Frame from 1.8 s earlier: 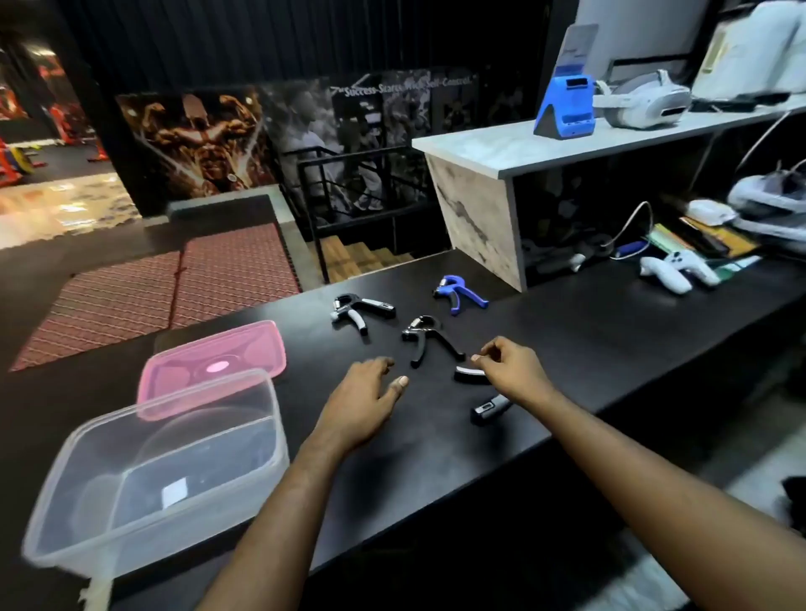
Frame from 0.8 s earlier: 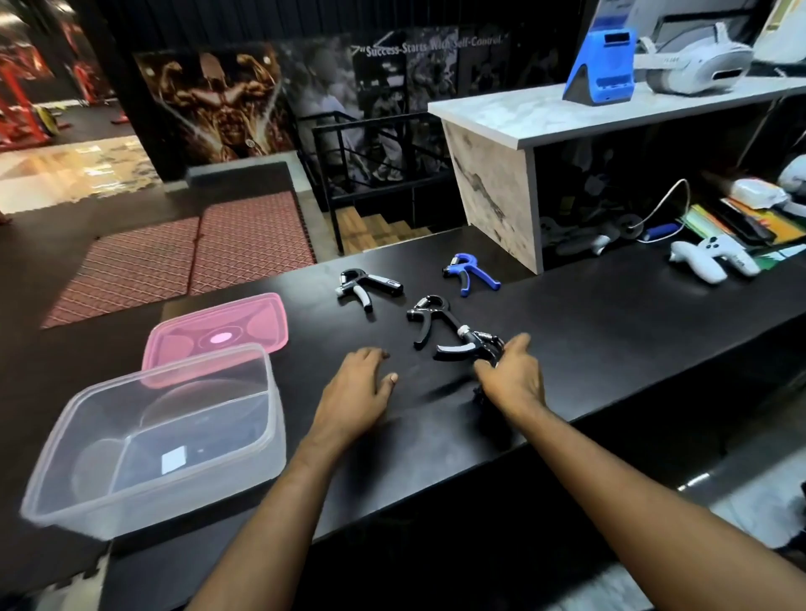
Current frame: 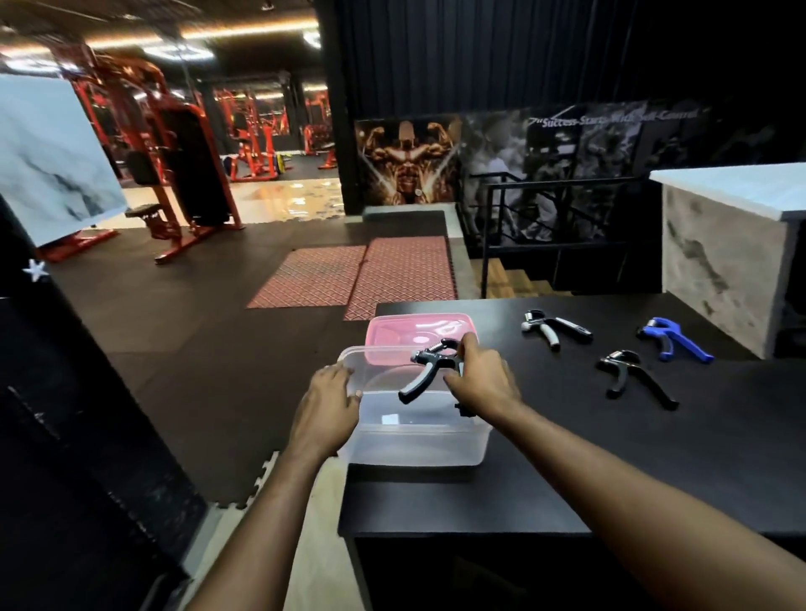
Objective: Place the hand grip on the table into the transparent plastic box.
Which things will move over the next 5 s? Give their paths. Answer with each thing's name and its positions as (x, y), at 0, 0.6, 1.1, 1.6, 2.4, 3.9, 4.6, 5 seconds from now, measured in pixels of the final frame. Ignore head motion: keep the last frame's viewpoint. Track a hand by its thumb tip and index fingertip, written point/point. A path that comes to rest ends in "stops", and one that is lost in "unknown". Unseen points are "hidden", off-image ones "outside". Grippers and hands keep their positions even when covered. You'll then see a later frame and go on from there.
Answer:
black and grey hand gripper: (437, 370) (454, 405) (478, 403) stops
black and grey hand gripper: (552, 326) (552, 326) (552, 326) (552, 326) (550, 323) (441, 330) (401, 404) (404, 406)
transparent plastic box: (413, 411) (433, 406) (436, 406) (429, 400) (429, 400) (443, 406) stops
left hand: (355, 393)/(349, 369) (368, 399)/(362, 372) (384, 395)/(380, 370) (496, 346)/(491, 326) (517, 339)/(513, 343) (365, 382)/(369, 374) (358, 381)/(364, 363) (357, 382)/(363, 365)
right hand: (453, 372)/(460, 355) (469, 400)/(471, 395) (490, 376)/(484, 374) (571, 331)/(574, 334) (582, 332)/(580, 323) (462, 344)/(470, 343) (421, 415)/(425, 417) (412, 424)/(422, 416)

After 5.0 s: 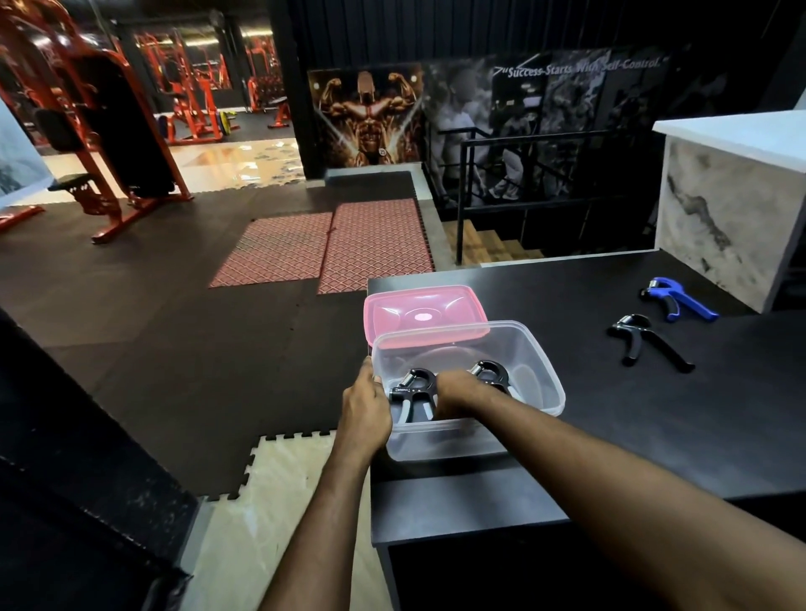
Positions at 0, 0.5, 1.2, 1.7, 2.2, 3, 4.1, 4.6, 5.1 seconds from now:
black and grey hand gripper: (417, 392) (417, 393) (454, 387) stops
black hand gripper: (644, 336) (644, 336) (644, 336) (644, 336) (644, 336) (644, 336) (643, 330) (633, 281) (542, 318)
transparent plastic box: (465, 392) (464, 392) (506, 377) stops
left hand: (373, 376)/(376, 355) (376, 377)/(380, 361) (504, 332)/(493, 316) (611, 329)/(597, 321) (607, 315)/(605, 317) (470, 342)/(442, 338) (632, 362)/(615, 354) (589, 296)/(577, 283) (463, 341)/(451, 327)
right hand: (433, 414)/(440, 403) (441, 417)/(458, 412) (581, 326)/(583, 329) (659, 325)/(667, 327) (602, 310)/(605, 313) (563, 310)/(567, 315) (664, 339)/(669, 335) (651, 295)/(660, 293) (566, 323)/(568, 320)

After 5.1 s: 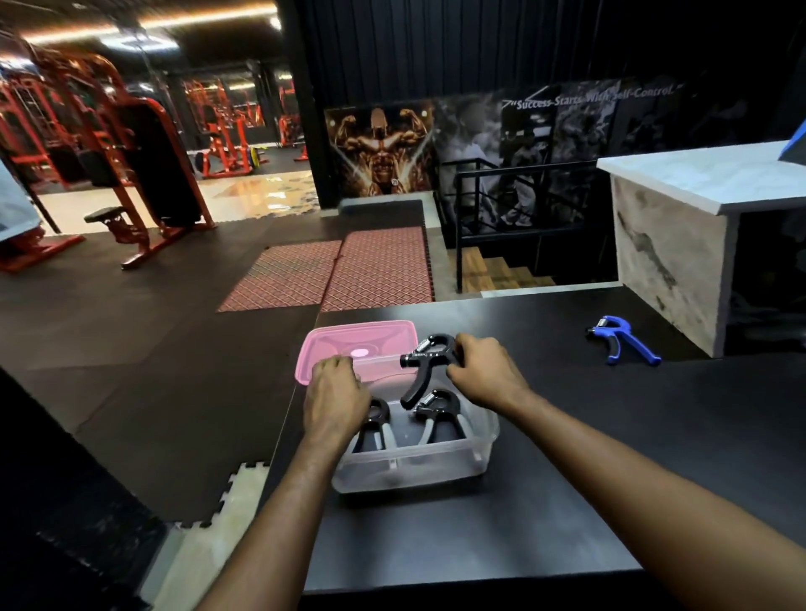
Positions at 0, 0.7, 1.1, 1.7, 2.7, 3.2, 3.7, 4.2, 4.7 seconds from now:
black hand gripper: (432, 363) (433, 411) stops
blue hand gripper: (621, 338) (621, 338) (621, 338) (621, 338) (613, 337) (551, 313) (436, 322) (378, 408) (364, 417)
left hand: (348, 385)/(347, 369) (340, 402)/(332, 372) (347, 397)/(349, 385) (526, 356)/(522, 359) (566, 378)/(561, 385) (494, 340)/(493, 346) (333, 385)/(338, 371) (313, 406)/(321, 373) (311, 405)/(319, 372)
right hand: (455, 369)/(459, 366) (457, 400)/(457, 400) (463, 391)/(459, 389) (599, 360)/(598, 360) (628, 340)/(638, 335) (572, 317)/(574, 313) (461, 327)/(464, 323) (395, 408)/(399, 401) (366, 429)/(384, 426)

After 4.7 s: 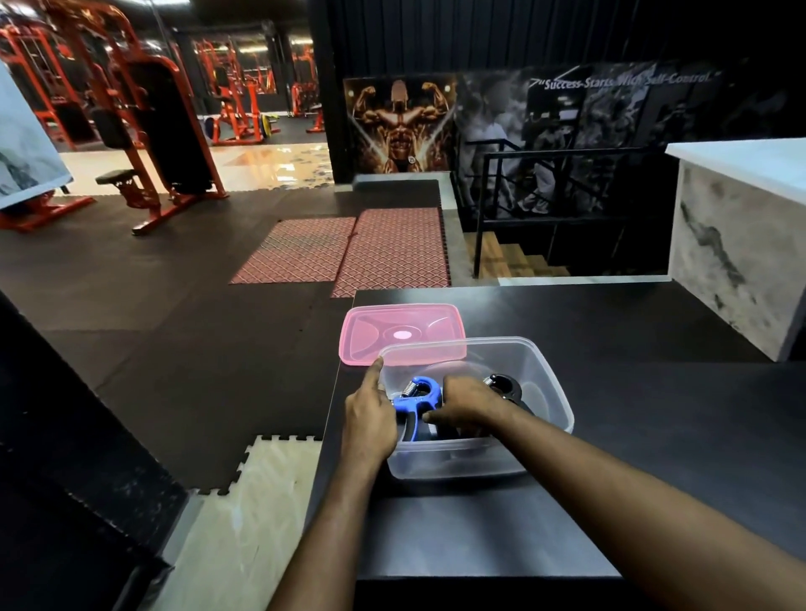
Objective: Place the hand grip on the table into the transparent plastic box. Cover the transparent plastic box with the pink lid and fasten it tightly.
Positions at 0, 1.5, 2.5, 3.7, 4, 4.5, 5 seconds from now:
blue hand gripper: (418, 402) (530, 373) (530, 373) (530, 373) (530, 373) hidden hidden
transparent plastic box: (472, 408) (573, 370) (581, 391) stops
pink plastic lid: (402, 334) (402, 334) (400, 328) (566, 312) (578, 334) (575, 357) (571, 353)
left hand: (376, 388)/(382, 354) (464, 323)/(463, 320) (348, 316)/(329, 306) (499, 317)/(499, 314) (519, 334)/(509, 319) (511, 340)/(499, 332) (501, 326)/(486, 335)
right hand: (426, 415)/(443, 413) (577, 305)/(580, 302) (436, 317)/(463, 313) (640, 294)/(647, 303) (647, 318)/(656, 313) (651, 332)/(659, 331) (641, 320)/(649, 325)

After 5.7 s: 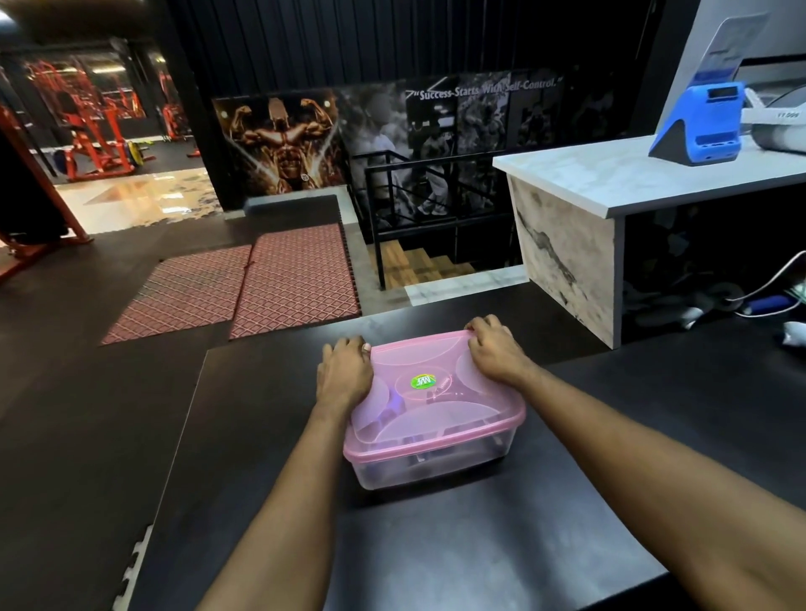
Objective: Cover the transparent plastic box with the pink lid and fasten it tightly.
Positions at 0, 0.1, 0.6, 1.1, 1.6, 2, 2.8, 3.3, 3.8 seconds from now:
transparent plastic box: (432, 438) (432, 438) (432, 438) (432, 438) (432, 438) (432, 438) (416, 455) (416, 457) (410, 465)
pink plastic lid: (427, 389) (426, 388) (426, 391) (427, 393) (426, 394) (422, 400) (410, 407) (410, 404) (406, 410)
left hand: (363, 344)/(361, 355) (362, 344)/(360, 354) (362, 348)/(358, 351) (395, 348)/(400, 348) (396, 348)/(403, 342) (396, 346)/(397, 353) (317, 379)/(303, 401) (314, 381)/(309, 404) (315, 417)/(308, 438)
right hand: (475, 336)/(470, 330) (471, 329)/(470, 333) (457, 320)/(465, 332) (456, 321)/(463, 333) (456, 324)/(461, 340) (457, 328)/(452, 340) (474, 353)/(493, 372) (482, 350)/(500, 374) (488, 377)/(507, 396)

